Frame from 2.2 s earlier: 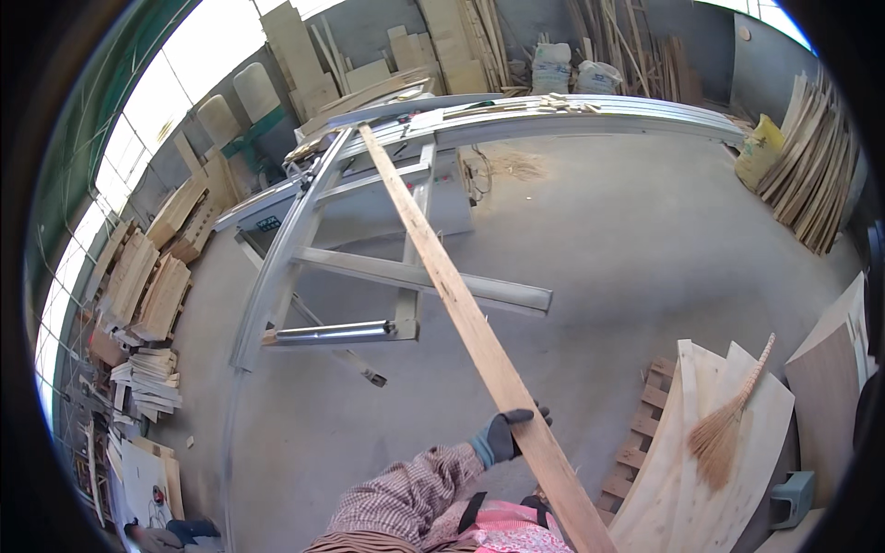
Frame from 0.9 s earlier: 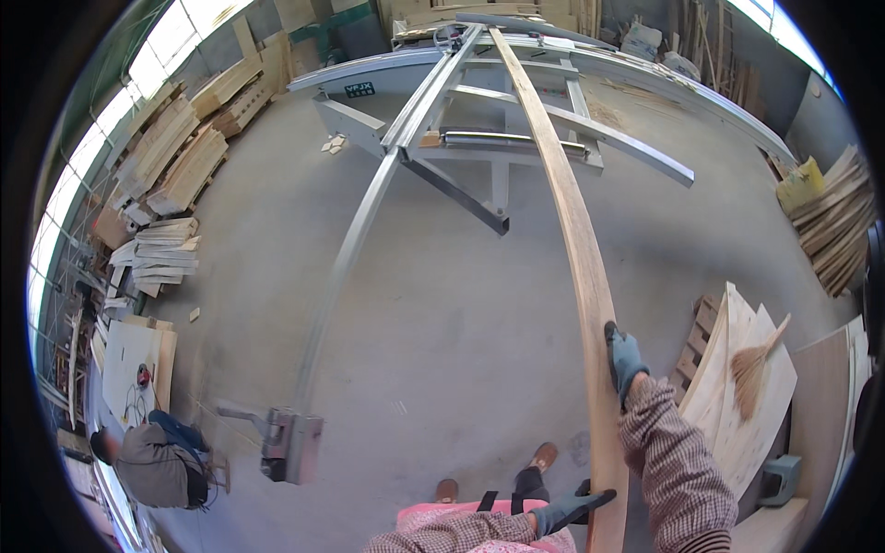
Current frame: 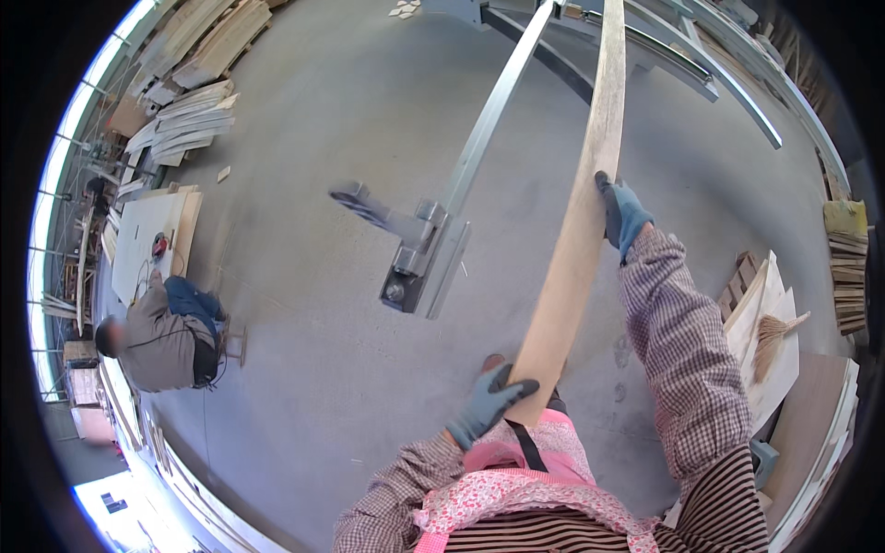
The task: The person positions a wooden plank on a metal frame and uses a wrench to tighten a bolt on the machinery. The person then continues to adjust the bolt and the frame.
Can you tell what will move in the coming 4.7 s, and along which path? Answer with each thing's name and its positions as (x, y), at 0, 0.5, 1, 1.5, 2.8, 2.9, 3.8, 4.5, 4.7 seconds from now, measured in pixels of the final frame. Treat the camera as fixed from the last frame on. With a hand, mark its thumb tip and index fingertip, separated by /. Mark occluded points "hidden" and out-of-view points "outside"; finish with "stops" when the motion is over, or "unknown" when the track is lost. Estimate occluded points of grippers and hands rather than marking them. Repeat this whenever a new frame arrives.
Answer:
long wooden plank: (597, 159) (550, 137) (541, 110) (570, 55) outside stops
left hand: (529, 384)/(529, 368) (474, 321)/(487, 314) (482, 258)/(500, 265) (489, 275)/(493, 275) (753, 117)/(747, 110) (753, 117)/(747, 111) (714, 60)/(711, 53) (660, 10)/(651, 10) (648, 9)/(642, 12)
right hand: (599, 168)/(600, 178) (545, 163)/(543, 163) (537, 123)/(538, 133) (683, 338)/(681, 342) (793, 233)/(790, 240) (798, 230)/(795, 238) (734, 71)/(729, 70) outside outside

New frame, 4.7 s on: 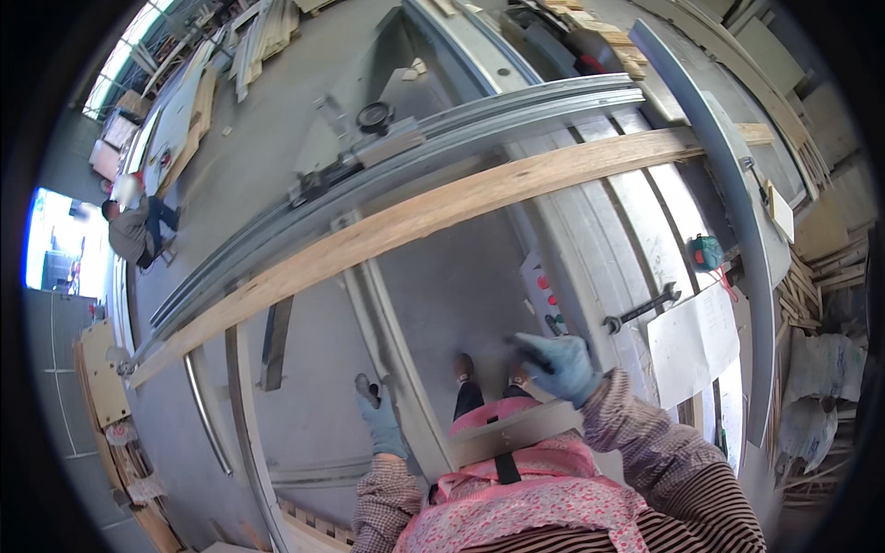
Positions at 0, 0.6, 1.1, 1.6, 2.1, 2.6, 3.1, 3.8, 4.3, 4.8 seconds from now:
left hand: (383, 385)/(363, 377) (381, 365)/(375, 362) (382, 365)/(374, 362) (393, 364)/(383, 360) (394, 361)/(387, 357) (395, 361)/(384, 357) (395, 362)/(384, 358) (376, 358)/(373, 361) (375, 364)/(370, 363) (380, 369)/(371, 366)
right hand: (528, 366)/(516, 338) (453, 322)/(440, 295) (377, 190)/(381, 142) (367, 130)/(365, 109) (372, 129)/(375, 113) (367, 133)/(386, 111) (385, 139)/(371, 120) (375, 153)/(350, 135) (381, 147)/(349, 130) (415, 147)/(408, 124)

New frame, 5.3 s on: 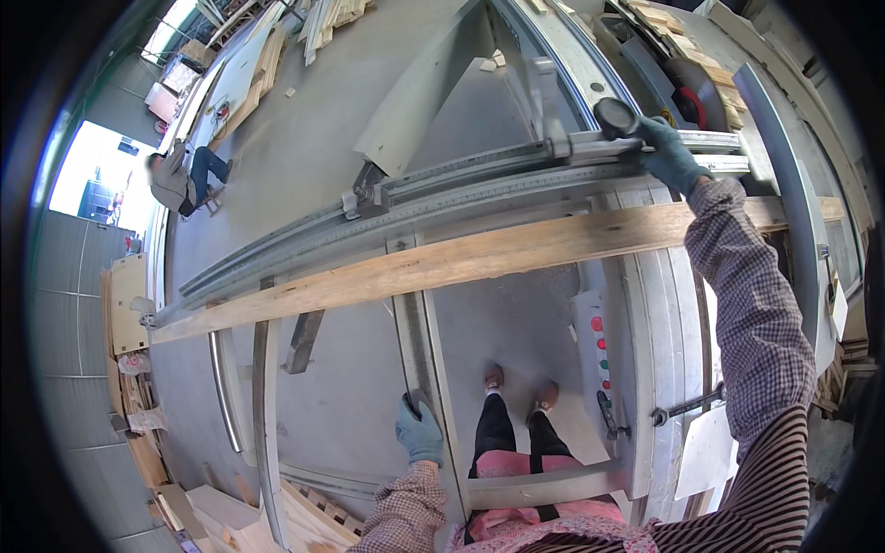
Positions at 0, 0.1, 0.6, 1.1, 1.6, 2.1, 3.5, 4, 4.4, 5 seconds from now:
black open-ended wrench: (689, 405) (689, 405) (689, 405) (689, 405) (689, 405) (682, 391) (368, 241) (383, 238) (444, 233) (434, 227)
metal flip stop with black knob: (599, 135) (602, 135) (604, 133) (606, 132) (577, 129) stops
left hand: (421, 402)/(410, 395) (422, 401)/(408, 391) (388, 243)/(344, 218) (381, 240)/(345, 211) (346, 238)/(333, 206) (338, 236)/(329, 207) (346, 212)/(336, 204) stops
right hand: (623, 154)/(617, 126) (631, 153)/(625, 122) (629, 174)/(651, 126) (628, 172)/(650, 127) (542, 329)/(546, 296) (693, 386)/(703, 393) (359, 243)/(361, 248) (376, 231)/(373, 233) (429, 218)/(434, 200) (435, 214)/(444, 201)

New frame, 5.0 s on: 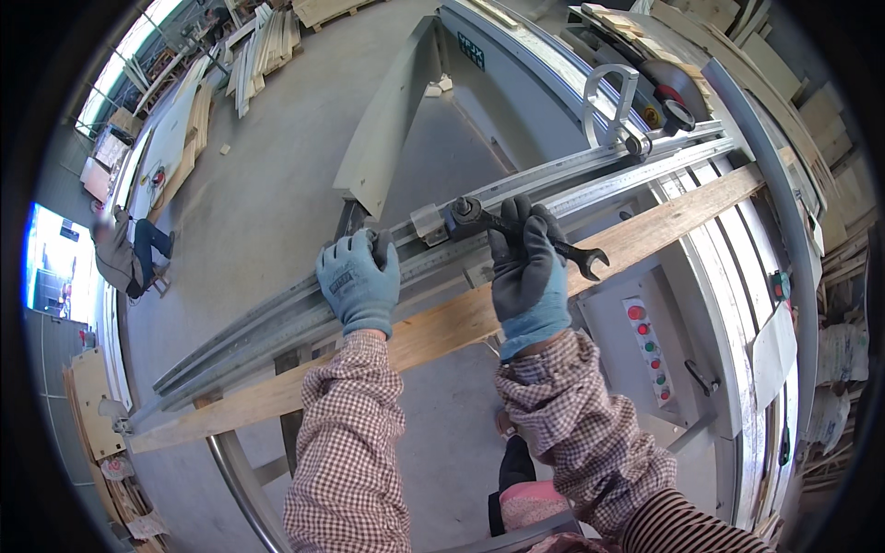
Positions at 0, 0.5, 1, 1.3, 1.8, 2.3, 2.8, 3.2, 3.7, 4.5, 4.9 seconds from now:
black open-ended wrench: (532, 238) (463, 159) (516, 246) (462, 145) (495, 266) (461, 137) (489, 193) (516, 252) (461, 419) (573, 428) (582, 432)
small stop block with bolt: (449, 221) (449, 221) (449, 221) (449, 221) (449, 221) (449, 221) (449, 221) (449, 221) (449, 221) (548, 175) (577, 164)
left hand: (383, 241)/(369, 240) (380, 246)/(362, 243) (382, 243)/(368, 240) (370, 245)/(359, 244) (384, 242)/(370, 238) (373, 245)/(359, 246) (346, 260)/(333, 251) (375, 256)/(362, 231) (442, 386)/(487, 403) (574, 403)/(561, 392) (582, 399)/(568, 390)
right hand: (541, 220)/(539, 206) (437, 145)/(433, 149) (522, 269)/(525, 263) (444, 95)/(446, 107) (489, 318)/(486, 315) (434, 92)/(458, 80) (319, 249)/(312, 235) (540, 297)/(521, 292) (511, 275)/(499, 220) (546, 188)/(541, 165) (581, 176)/(574, 153)

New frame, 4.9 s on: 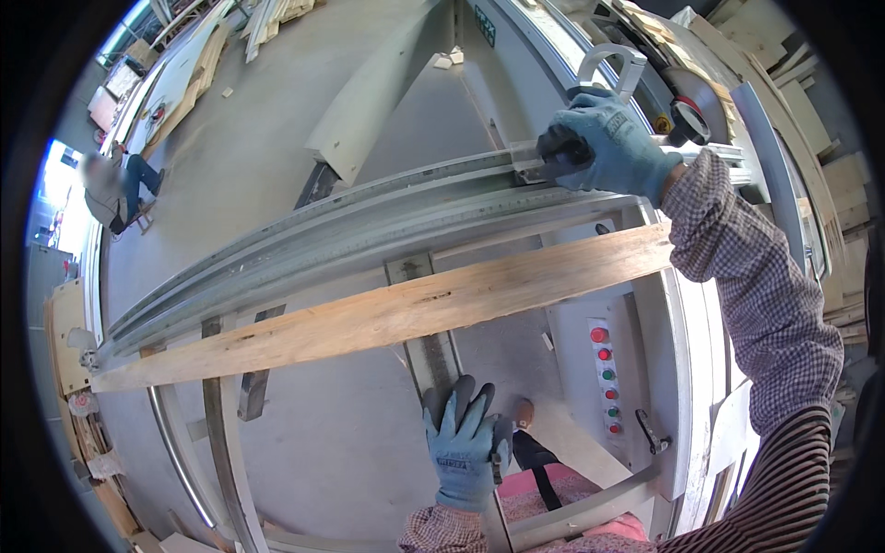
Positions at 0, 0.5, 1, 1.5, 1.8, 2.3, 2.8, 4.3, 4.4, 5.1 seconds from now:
black open-ended wrench: (498, 463) (493, 469) (601, 375) (606, 370) (608, 371) (588, 355) (585, 350) (545, 363) (546, 363) (524, 363)
metal flip stop with black knob: (647, 118) (647, 118) (647, 118) (647, 118) (647, 118) (647, 118) (647, 118) (644, 141) (646, 143) (660, 138)
small stop block with bolt: (550, 158) (555, 159) (563, 158) (561, 156) (562, 157) (563, 163) (562, 159) (487, 174) stops
left hand: (502, 431)/(491, 415) (503, 434)/(491, 417) (621, 364)/(625, 340) (600, 377)/(597, 358) (599, 374)/(595, 360) (584, 363)/(576, 353) (578, 358)/(564, 354) (552, 363)/(539, 366) (551, 364)/(539, 366) (532, 355)/(514, 365)
right hand: (555, 172)/(551, 143) (561, 176)/(558, 147) (565, 190)/(558, 145) (565, 190)/(562, 150) (567, 190)/(562, 150) (595, 187)/(576, 135) (588, 186)/(568, 140) (662, 170)/(666, 132) (665, 171)/(668, 136) (680, 165)/(683, 131)

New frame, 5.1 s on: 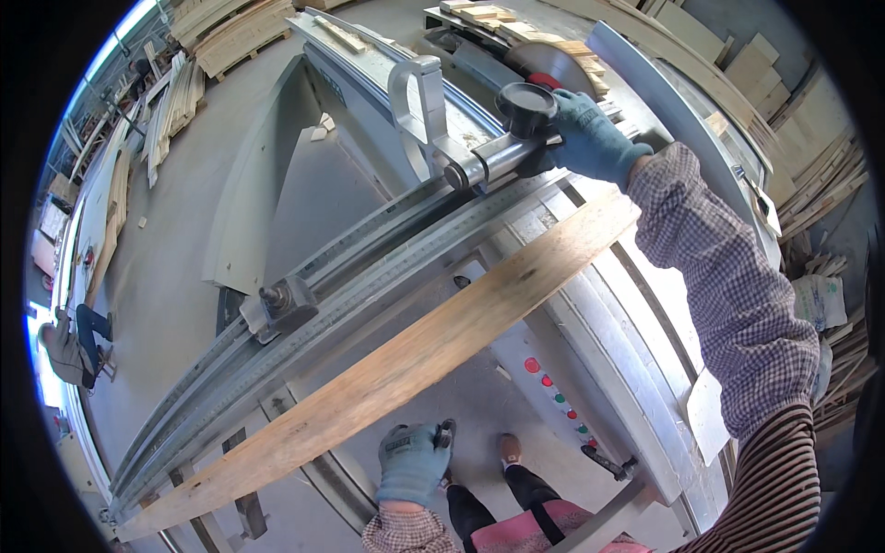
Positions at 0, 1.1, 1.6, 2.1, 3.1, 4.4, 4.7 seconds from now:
black open-ended wrench: (442, 435) (452, 431) (449, 431) (447, 434) (441, 439) (425, 440) (420, 443)
metal flip stop with black knob: (491, 144) (493, 129) (507, 128) (523, 118) (556, 108) (565, 110) (565, 110)
small stop block with bolt: (281, 308) (281, 308) (281, 308) (281, 308) (281, 308) (287, 304) (383, 236)
left hand: (446, 427)/(436, 439) (461, 425)/(447, 434) (451, 432)/(438, 439) (450, 435)/(440, 439) (446, 431)/(436, 440) (428, 432)/(423, 449) (426, 435)/(417, 448)
right hand: (530, 161)/(518, 120) (494, 99)/(496, 92) (484, 98)/(494, 91) (509, 86)/(519, 75) (530, 64)/(530, 57) (310, 321)/(295, 281) (412, 255)/(389, 212)

